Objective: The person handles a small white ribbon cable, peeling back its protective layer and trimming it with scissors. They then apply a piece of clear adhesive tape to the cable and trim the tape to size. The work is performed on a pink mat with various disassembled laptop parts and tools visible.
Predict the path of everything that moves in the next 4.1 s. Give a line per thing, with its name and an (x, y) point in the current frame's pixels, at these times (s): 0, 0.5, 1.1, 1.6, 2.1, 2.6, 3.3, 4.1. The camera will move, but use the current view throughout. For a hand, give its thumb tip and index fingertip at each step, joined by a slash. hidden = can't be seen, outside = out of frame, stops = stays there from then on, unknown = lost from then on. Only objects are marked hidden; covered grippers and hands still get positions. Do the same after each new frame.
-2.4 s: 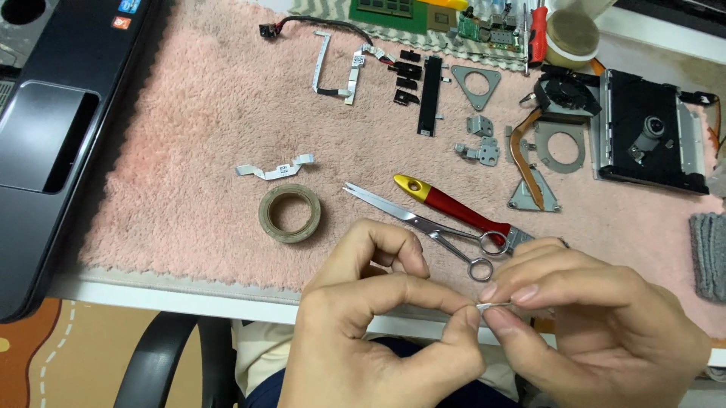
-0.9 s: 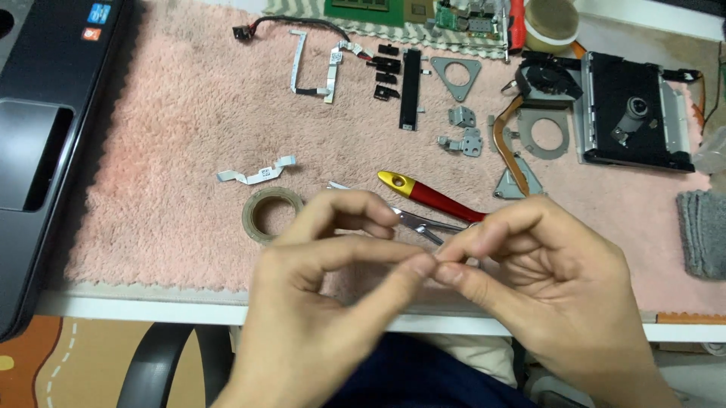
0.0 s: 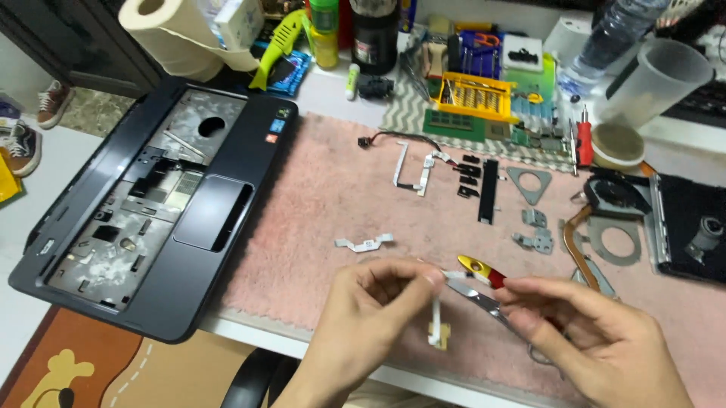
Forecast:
white ribbon cable with small yellow board: (438, 297) (453, 302) (426, 270) (464, 256) (442, 202) (372, 157) stops
white ribbon cable with black end: (400, 164) (400, 164) (400, 164) (400, 164) (400, 164) (413, 180) (439, 210) (436, 280)
left hand: (436, 279)/(440, 284) (438, 291)/(458, 292) (416, 280)/(418, 258) (395, 268)/(386, 221) (312, 231)/(314, 211) (319, 241)/(331, 226) (329, 242)/(333, 235) (390, 303)/(383, 297)
right hand: (519, 320)/(508, 291) (488, 293)/(481, 277) (494, 252)/(471, 244) (464, 286)/(460, 293) (431, 237)/(428, 239) (369, 169)/(370, 176) (448, 246)/(445, 241) (471, 331)/(461, 310)

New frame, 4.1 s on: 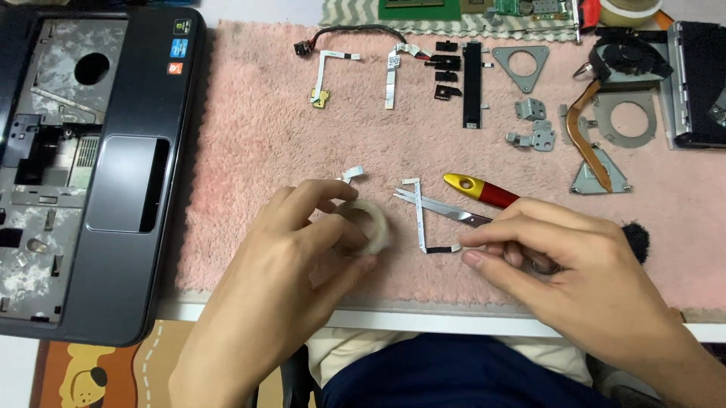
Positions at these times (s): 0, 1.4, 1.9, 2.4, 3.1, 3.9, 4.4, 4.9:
white ribbon cable with black end: (420, 218) (524, 285) stops
roll of white tape: (361, 229) (553, 268) (568, 287) (576, 288) (530, 281) (559, 280) (530, 284) (551, 280)
left hand: (367, 258)/(356, 252) (528, 316)/(527, 280) (531, 314)/(542, 304) (531, 313)/(544, 301) (520, 301)/(495, 288) (528, 299)/(538, 284) (490, 282)/(477, 267) (532, 296)/(534, 281)
right hand: (469, 267)/(453, 246) (541, 321)/(542, 284) (532, 331)/(550, 309) (542, 327)/(558, 296) (525, 319)/(515, 289) (533, 320)/(538, 280) (524, 332)/(524, 290) (530, 326)/(528, 283)

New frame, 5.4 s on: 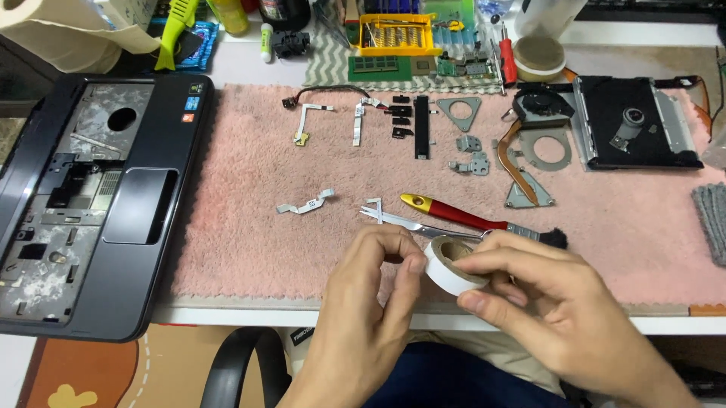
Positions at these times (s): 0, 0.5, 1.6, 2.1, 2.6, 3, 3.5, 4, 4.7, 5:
roll of white tape: (455, 264) (476, 255) (476, 268) (476, 271) (471, 272) (461, 272) (389, 279) (401, 281) (447, 262) (460, 254)
silver scissors: (423, 229) (423, 229) (423, 229) (423, 229) (423, 229) (423, 229) (440, 233) (440, 239) (564, 288) (603, 277)
left hand: (408, 255)/(408, 264) (462, 281)/(449, 242) (429, 264)/(448, 249) (441, 273)/(443, 271) (431, 271)/(438, 276) (424, 269)/(430, 271) (375, 263)/(379, 270) (393, 260)/(391, 269) (439, 237)/(443, 247) (464, 233)/(463, 248)
right hand: (468, 300)/(452, 272) (484, 298)/(472, 269) (493, 304)/(464, 278) (486, 306)/(460, 279) (492, 301)/(474, 285) (491, 299)/(473, 275) (489, 261)/(470, 234) (502, 271)/(451, 231) (632, 330)/(581, 292) (667, 332)/(614, 266)

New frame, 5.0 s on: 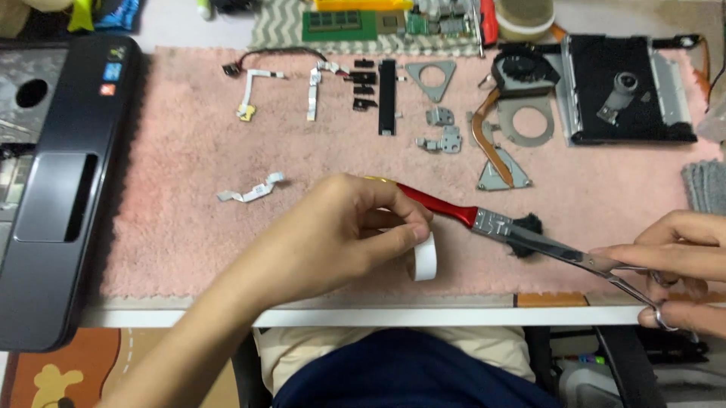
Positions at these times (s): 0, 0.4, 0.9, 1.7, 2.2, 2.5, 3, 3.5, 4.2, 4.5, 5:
roll of white tape: (422, 253) (415, 260) (418, 261) (414, 262) (412, 265) (411, 264) (413, 269) (368, 231) (246, 213) (236, 211) (236, 211)
silver scissors: (584, 261) (540, 263) (529, 249) (509, 248) (511, 248) (508, 248) (513, 256) (500, 223) (482, 177) (447, 173) (465, 192)
small white piece of tape: hidden hidden hidden hidden hidden hidden hidden (323, 178) (226, 181) (289, 244) (340, 241)
left hand: (427, 229)/(426, 246) (420, 244)/(429, 226) (420, 245)/(430, 208) (420, 240)/(417, 255) (417, 239)/(417, 261) (414, 238)/(419, 262) (410, 238)/(415, 258) (314, 186)/(344, 194) (214, 198)/(241, 207) (277, 249)/(288, 251) (329, 247)/(330, 252)
right hand: (645, 317)/(596, 249) (629, 278)/(553, 239) (616, 249)/(538, 222) (575, 242)/(525, 221) (546, 241)/(585, 240) (536, 246)/(593, 243) (583, 237)/(538, 221) unknown

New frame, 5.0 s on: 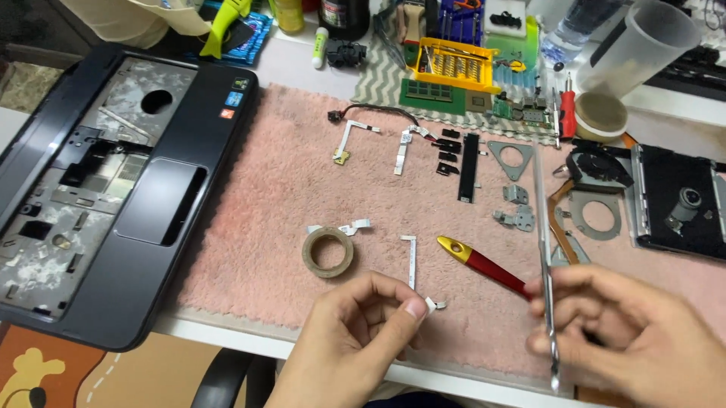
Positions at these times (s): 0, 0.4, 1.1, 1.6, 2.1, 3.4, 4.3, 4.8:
silver scissors: (547, 278) (530, 273) (563, 270) (510, 372) (478, 367) (471, 373) (493, 384) (498, 384)
small white piece of tape: (430, 304) (448, 315) (479, 336) (474, 289) (476, 295) (469, 293) (432, 268) (443, 278)
left hand: (420, 308)/(417, 312) (473, 339)/(463, 344) (477, 346)/(481, 340) (460, 294)/(461, 311) (466, 300)/(468, 308) (461, 300)/(453, 316) (431, 275)/(466, 272) (441, 284)/(484, 303)
right hand: (535, 340)/(529, 277) (478, 352)/(491, 309) (496, 348)/(512, 301) (512, 389)/(467, 375) (461, 395)/outside (462, 400)/outside outside unknown

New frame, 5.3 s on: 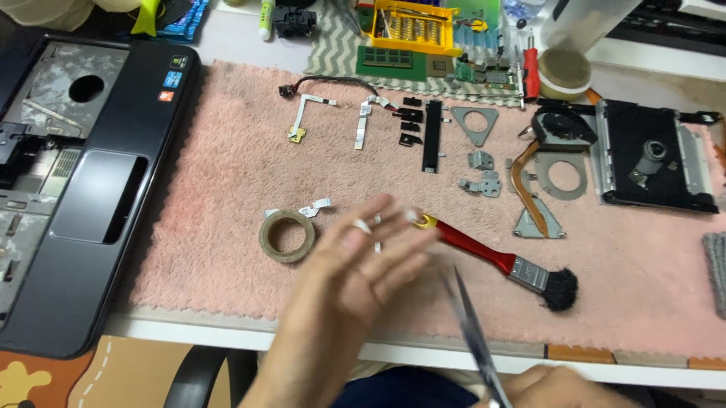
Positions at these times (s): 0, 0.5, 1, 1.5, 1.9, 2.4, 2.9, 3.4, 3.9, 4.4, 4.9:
white ribbon cable with black end: (378, 244) (378, 244) (378, 244) (378, 244) (378, 244) (378, 244) (421, 263) (463, 339) (463, 318) (456, 359) outside
silver scissors: (479, 349) (555, 248) (548, 248) stops
small white piece of tape: (362, 226) (323, 215) (348, 220) hidden hidden hidden hidden hidden (455, 344) (439, 302) (472, 407)
small white piece of tape: (411, 214) (372, 211) (435, 251) hidden hidden hidden hidden (474, 254) (493, 268) (490, 275) (470, 304)
left hand: (365, 238)/(401, 211) (322, 226)/(347, 194) (341, 222)/(389, 207) (372, 255)/(418, 231) (335, 258)/(365, 226) (274, 240)/(281, 215) (304, 261)/(336, 247) (436, 380)/(459, 355) (458, 357)/(463, 343) (432, 303)/(426, 283) (448, 392)/(457, 380)
right hand: outside (642, 290)/(577, 249) (557, 277)/(547, 250) (446, 302)/(442, 281) (456, 288)/(458, 275) (405, 305)/(400, 257) (431, 310)/(427, 259) (489, 329)/(472, 259) (481, 324)/(496, 274) (493, 333)/(498, 277) (494, 373)/(469, 308)

